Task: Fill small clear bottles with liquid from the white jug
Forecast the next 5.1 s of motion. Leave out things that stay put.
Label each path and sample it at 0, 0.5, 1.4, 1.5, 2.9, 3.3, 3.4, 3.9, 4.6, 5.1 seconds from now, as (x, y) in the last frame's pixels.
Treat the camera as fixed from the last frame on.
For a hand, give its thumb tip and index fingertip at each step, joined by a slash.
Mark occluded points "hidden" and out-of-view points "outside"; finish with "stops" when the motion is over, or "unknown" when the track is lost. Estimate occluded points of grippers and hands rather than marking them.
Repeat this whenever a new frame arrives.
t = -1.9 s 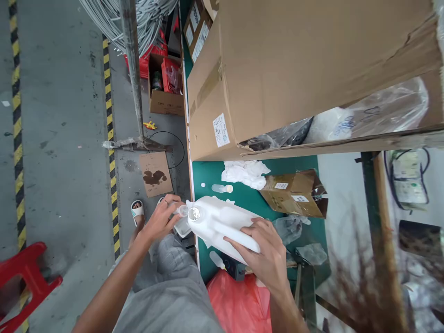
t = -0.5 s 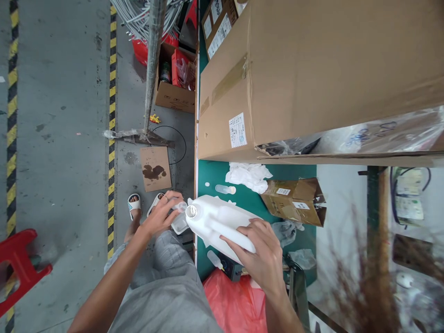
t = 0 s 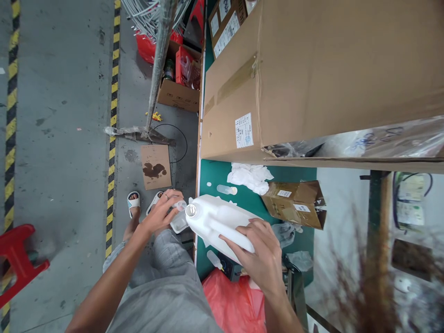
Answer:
white plastic jug: (221, 227) (218, 226) (212, 226) (211, 226) (203, 224) (201, 223) (201, 223) (199, 222) (195, 221) (194, 220)
small clear bottle: (178, 205) (177, 205) (173, 205) (173, 205) (170, 204) (169, 204) stops
left hand: (179, 206)/(184, 204) (178, 207)/(183, 204) (174, 208)/(180, 204) (173, 207)/(179, 204) (170, 206)/(175, 203) (170, 206)/(175, 203) (169, 206)/(175, 202) stops
right hand: (224, 232)/(235, 236) (220, 231)/(231, 235) (214, 229)/(224, 235) (213, 230)/(224, 235) (204, 228)/(214, 231) (202, 227)/(212, 231) (202, 227)/(212, 230) (199, 226)/(209, 228) (195, 224)/(205, 226) (195, 223)/(203, 224)

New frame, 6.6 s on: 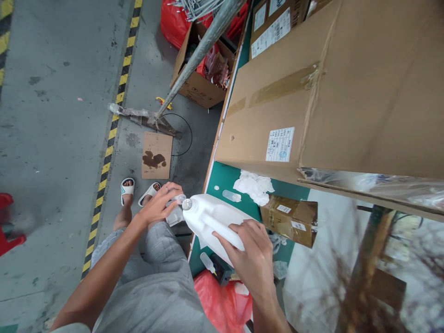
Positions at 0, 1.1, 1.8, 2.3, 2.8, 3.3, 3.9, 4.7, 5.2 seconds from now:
left hand: (179, 200)/(184, 198) (179, 201)/(184, 193) (180, 200)/(182, 191) (180, 201)/(180, 186) stops

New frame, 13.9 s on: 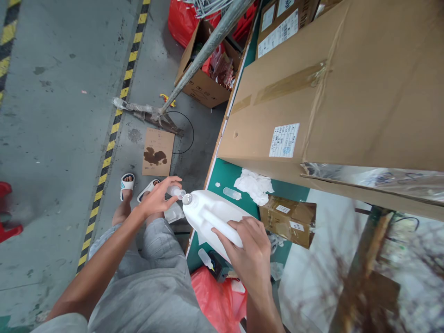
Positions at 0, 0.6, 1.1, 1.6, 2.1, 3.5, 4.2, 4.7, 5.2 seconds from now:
white plastic jug: (216, 222) (216, 222) (216, 223) (222, 227) (237, 234) hidden (256, 249) stops
small clear bottle: (176, 191) (176, 192) (177, 193) (181, 193) (193, 199) hidden hidden outside outside
left hand: (181, 195)/(181, 181) (179, 195)/(181, 181) (181, 196)/(181, 181) (185, 197)/(186, 181) (200, 208)/(200, 186) unknown
right hand: (217, 226)/(226, 230) (216, 226)/(225, 229) (218, 228)/(227, 231) (235, 235)/(243, 239) (277, 262)/(283, 266) unknown

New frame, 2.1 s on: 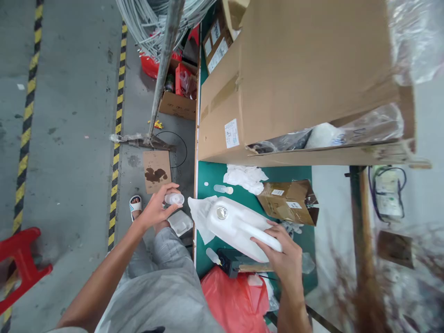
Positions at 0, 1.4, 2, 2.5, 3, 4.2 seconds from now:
white plastic jug: (242, 228) hidden (252, 235) stops
small clear bottle: (174, 198) hidden outside (211, 300) (135, 285) hidden
small white bottle cap: (206, 184) (206, 184) (206, 184) (206, 184) (206, 184) (205, 196)

